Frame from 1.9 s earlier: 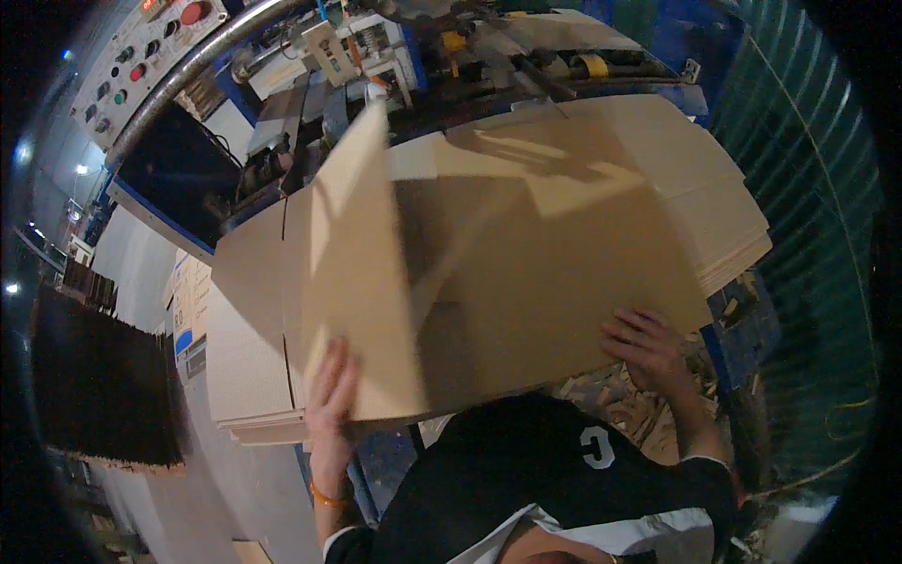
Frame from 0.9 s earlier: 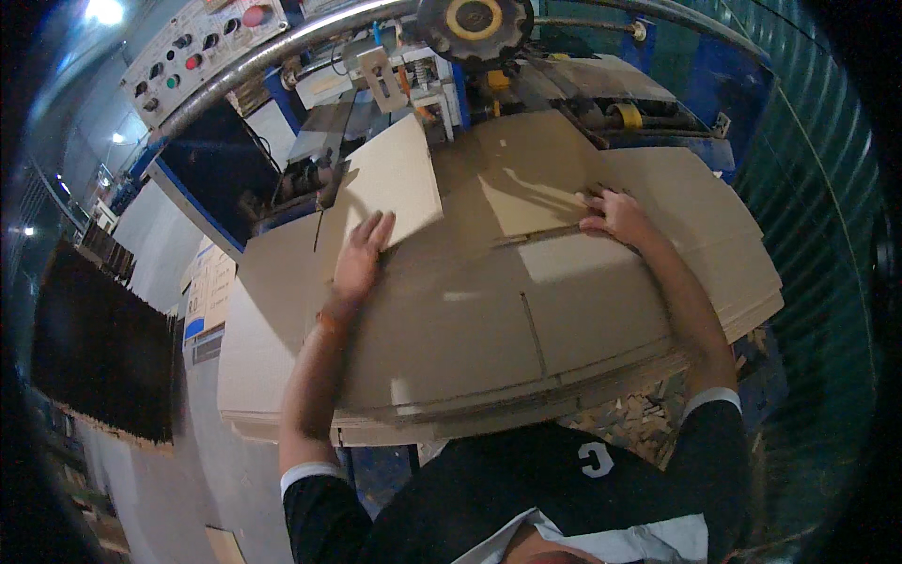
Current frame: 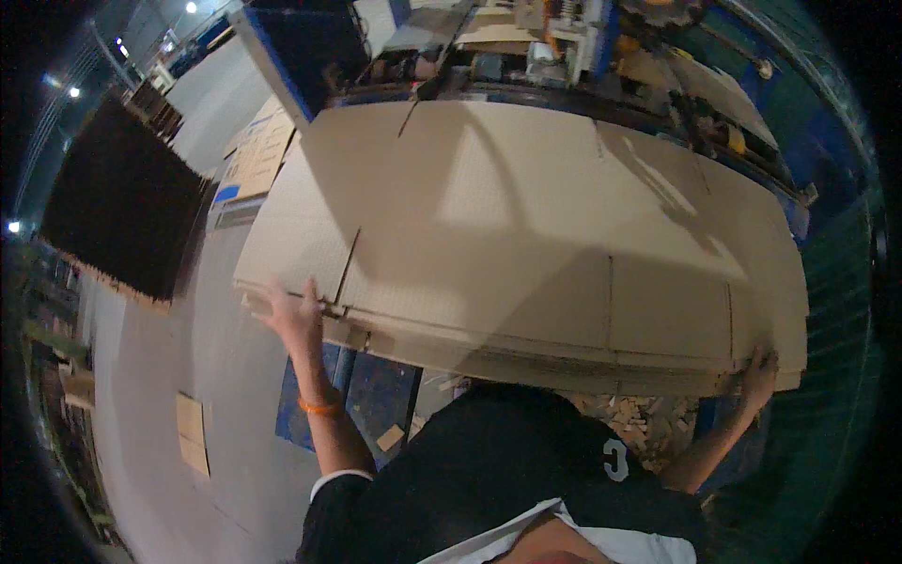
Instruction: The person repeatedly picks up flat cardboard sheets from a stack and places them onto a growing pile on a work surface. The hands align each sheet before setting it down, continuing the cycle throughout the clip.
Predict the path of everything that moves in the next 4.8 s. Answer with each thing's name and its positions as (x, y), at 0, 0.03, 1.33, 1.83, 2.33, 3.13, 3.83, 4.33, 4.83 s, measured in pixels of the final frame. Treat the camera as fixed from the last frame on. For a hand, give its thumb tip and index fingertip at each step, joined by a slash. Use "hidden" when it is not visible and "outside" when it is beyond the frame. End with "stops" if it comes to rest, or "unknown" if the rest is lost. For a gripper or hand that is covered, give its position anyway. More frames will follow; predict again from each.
slotted brown cardboard sheet: (521, 233) (518, 233) (583, 241) (578, 233) (546, 224) (566, 232) (588, 228) (580, 170) (588, 90)
left hand: (306, 284)/(267, 278) (307, 281)/(269, 275) (411, 318)/(433, 296) (429, 311)/(455, 283) (386, 195)/(373, 186) (391, 186)/(389, 185) (460, 337)/(466, 264) (468, 235)/(473, 184) (420, 168)/(396, 127)
right hand: (758, 344)/(773, 351) (758, 343)/(773, 348) (654, 393)/(644, 375) (640, 315)/(640, 293) (544, 193)/(541, 204) (537, 221)/(554, 226) (660, 372)/(678, 305) (670, 283)/(680, 236) (688, 256)/(707, 223)

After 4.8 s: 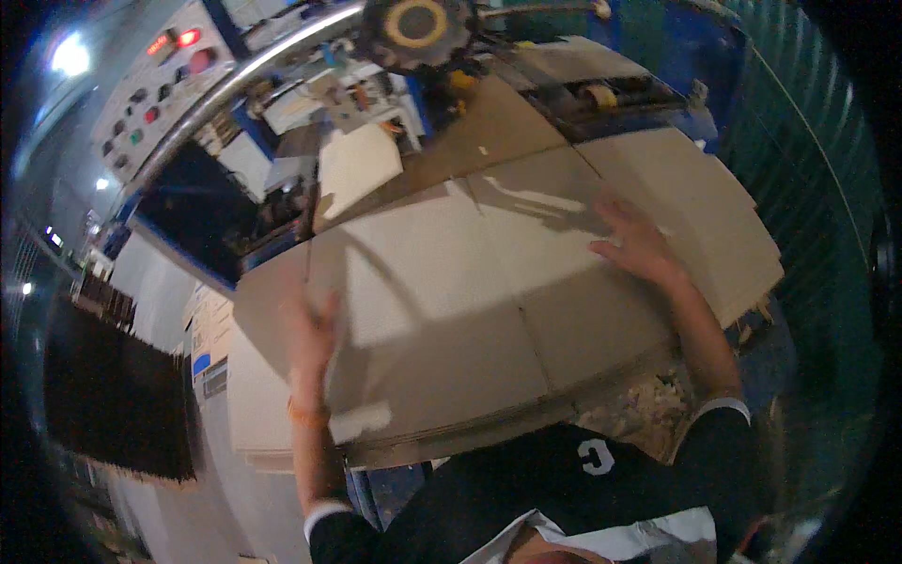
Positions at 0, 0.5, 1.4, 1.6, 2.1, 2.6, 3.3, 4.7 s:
slotted brown cardboard sheet: (472, 296) (508, 287) (478, 321) (489, 317) (465, 282) (441, 181) hidden hidden
slotted brown cardboard sheet: hidden hidden hidden (270, 360) (270, 360) (270, 360) (506, 288) (465, 296)
left hand: (326, 303)/(291, 278) (243, 417)/(237, 424) (239, 437)/(220, 422) (356, 439)/(354, 414) (368, 398)/(382, 366) (350, 266)/(341, 228) (241, 416)/(225, 423) (378, 407)/(390, 376)
right hand: (598, 245)/(602, 202) (697, 263)/(719, 252) (713, 369)/(724, 349) (640, 386)/(626, 378) (626, 339)/(614, 305) (563, 220)/(564, 185) (708, 276)/(738, 278) (610, 362)/(596, 331)

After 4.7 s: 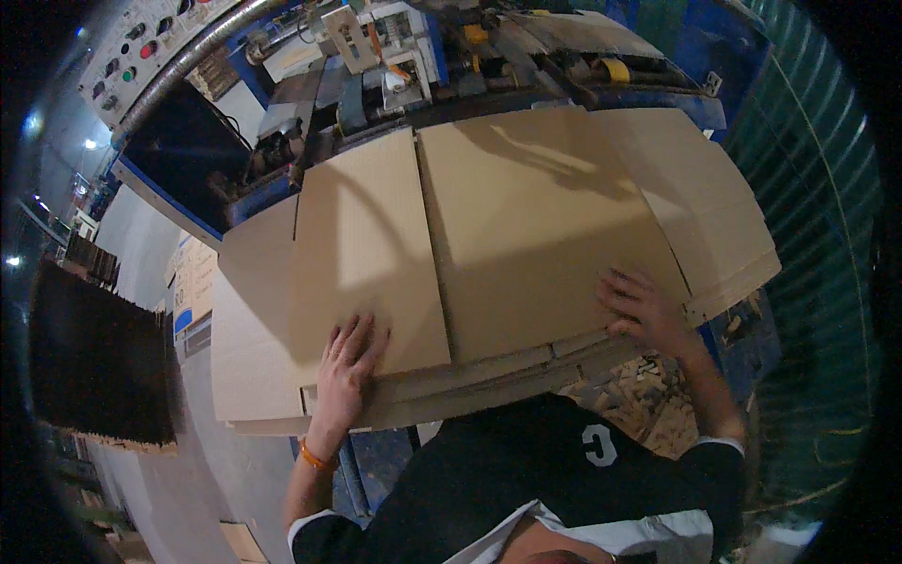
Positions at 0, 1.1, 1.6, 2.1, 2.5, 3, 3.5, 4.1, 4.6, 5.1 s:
slotted brown cardboard sheet: (472, 247) (456, 148) (456, 148) hidden hidden hidden hidden hidden hidden hidden
slotted brown cardboard sheet: (257, 310) (257, 310) (478, 256) (475, 274) (489, 275) (454, 198) (443, 140) hidden hidden hidden
slotted brown cardboard sheet: hidden hidden hidden hidden (264, 306) (264, 306) (264, 306) (495, 256) (501, 260) (497, 271)
left hand: (371, 362)/(386, 329) (257, 375)/(225, 383) (201, 390)/(192, 389) (230, 387)/(220, 376) (378, 386)/(395, 355) (367, 316)/(386, 281) (345, 211)/(345, 175) (238, 382)/(222, 398) (211, 362)/(192, 362) (206, 374)/(196, 386)
right hand: (613, 330)/(601, 297) (690, 274)/(715, 258) (733, 257)/(742, 250) (742, 312)/(758, 290) (637, 352)/(619, 344) (621, 244)/(614, 211) (574, 173)/(578, 155) (710, 259)/(729, 248) (742, 231)/(749, 226) (743, 226)/(745, 227)

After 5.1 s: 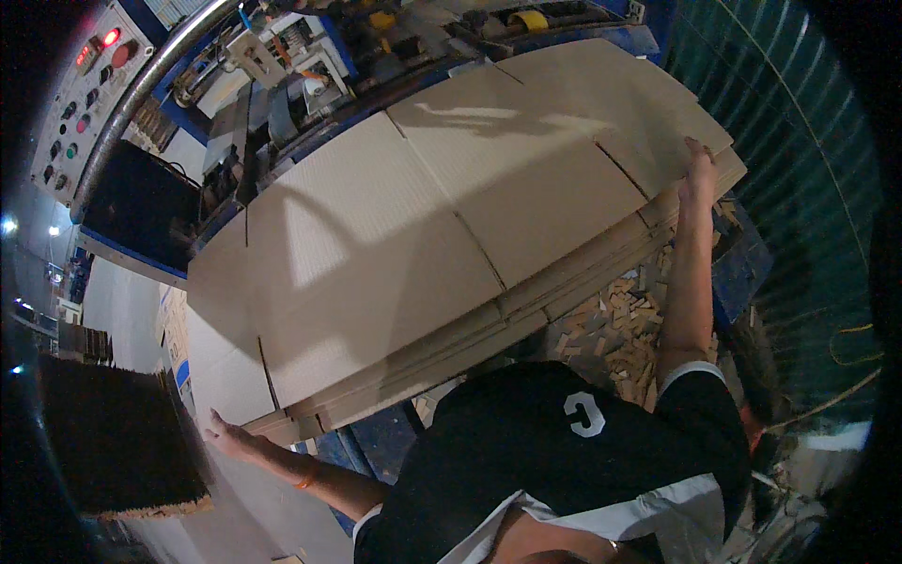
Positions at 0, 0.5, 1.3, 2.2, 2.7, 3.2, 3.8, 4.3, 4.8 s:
slotted brown cardboard sheet: (430, 233) (411, 219) (420, 242) (384, 104) hidden hidden hidden hidden hidden
slotted brown cardboard sheet: hidden hidden (233, 335) (233, 335) (449, 225) (424, 246) (429, 242) (435, 221) (437, 208)
left hand: (204, 408)/(200, 424) (159, 379)/(159, 373) (371, 375)/(377, 338) (298, 239)/(270, 202) (222, 401)/(205, 411) (224, 403)/(210, 399) (373, 372)/(380, 337) (404, 447)/(410, 419) (379, 309)/(377, 283)
right hand: (692, 136)/(695, 137) (705, 113)/(705, 109) (589, 293)/(564, 271) (507, 144)/(503, 108) (726, 167)/(730, 161) (598, 286)/(583, 271) (547, 315)/(521, 283) (528, 157)/(529, 137) (553, 113)/(558, 119)

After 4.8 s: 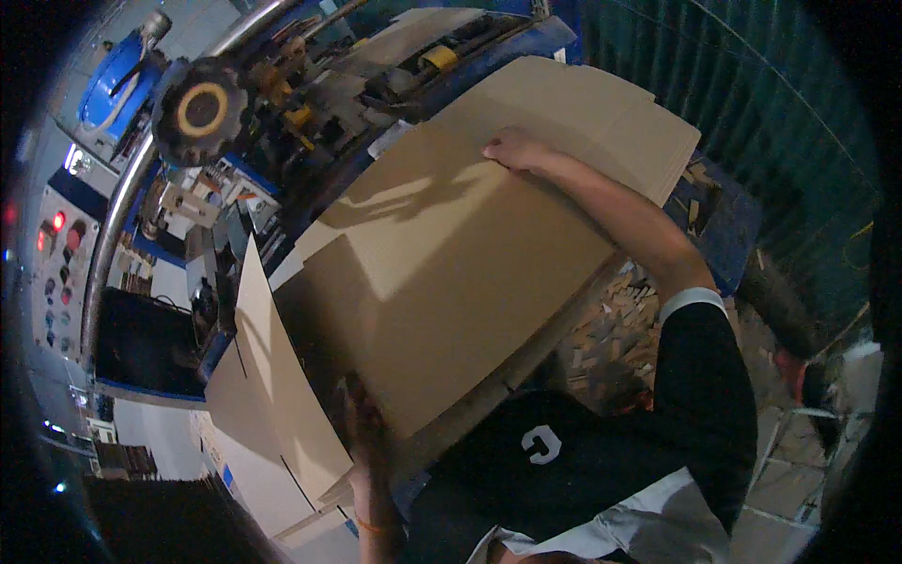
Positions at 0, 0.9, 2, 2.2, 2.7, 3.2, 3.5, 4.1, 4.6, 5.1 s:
slotted brown cardboard sheet: (388, 303) (387, 279) (348, 328) (328, 300) (290, 221) (218, 228) hidden hidden hidden hidden
slotted brown cardboard sheet: (599, 127) (599, 127) (599, 127) (599, 127) (599, 127) (599, 127) (388, 313) (378, 322) (389, 325) (341, 279)
left hand: (362, 410)/(357, 384) (350, 359)/(359, 356) (361, 440)/(352, 409) (334, 413)/(324, 381) (283, 327)/(250, 301) (287, 485)/(274, 508) (285, 480)/(273, 505) (256, 510)/(247, 503) (364, 468)/(359, 437) (308, 397)/(291, 361)
right hand: (482, 156)/(490, 158) (456, 149)/(455, 167) (562, 295)/(528, 248) (526, 252)/(498, 213) (442, 191)/(429, 166) (639, 164)/(652, 141) (651, 124)/(647, 119) (657, 106)/(659, 82) (540, 356)/(502, 351) (471, 292)/(435, 253)

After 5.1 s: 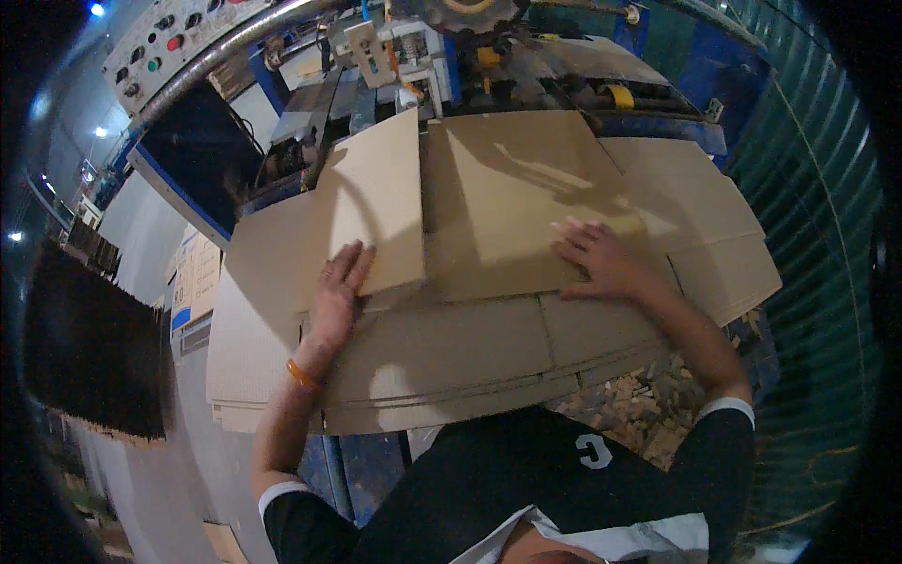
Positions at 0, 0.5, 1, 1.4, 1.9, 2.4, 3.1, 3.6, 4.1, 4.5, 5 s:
slotted brown cardboard sheet: (465, 211) (466, 196) (470, 134) hidden hidden hidden hidden hidden hidden hidden hidden
slotted brown cardboard sheet: (479, 331) (479, 331) (479, 331) (514, 268) (502, 266) (493, 284) (457, 191) (458, 164) (458, 164) (447, 135) hidden
slotted brown cardboard sheet: hidden hidden hidden hidden hidden (483, 304) (483, 304) (483, 304) (487, 291) (469, 280) (478, 252)
left hand: (357, 295)/(370, 251) (367, 284)/(368, 241) (326, 267)/(299, 237) (243, 377)/(215, 378) (210, 371)/(209, 362) (377, 401)/(387, 369) (378, 270)/(384, 232) (292, 301)/(269, 271) (229, 380)/(213, 377) (212, 389)/(195, 380) (159, 362)/(158, 347)
right hand: (567, 294)/(557, 244) (570, 262)/(557, 229) (571, 216)/(573, 184) (711, 279)/(738, 276) (761, 243)/(768, 228) (622, 382)/(606, 366) (580, 251)/(572, 216) (624, 243)/(633, 214) (668, 259)/(685, 237) (537, 213)/(551, 179) (741, 272)/(750, 274)

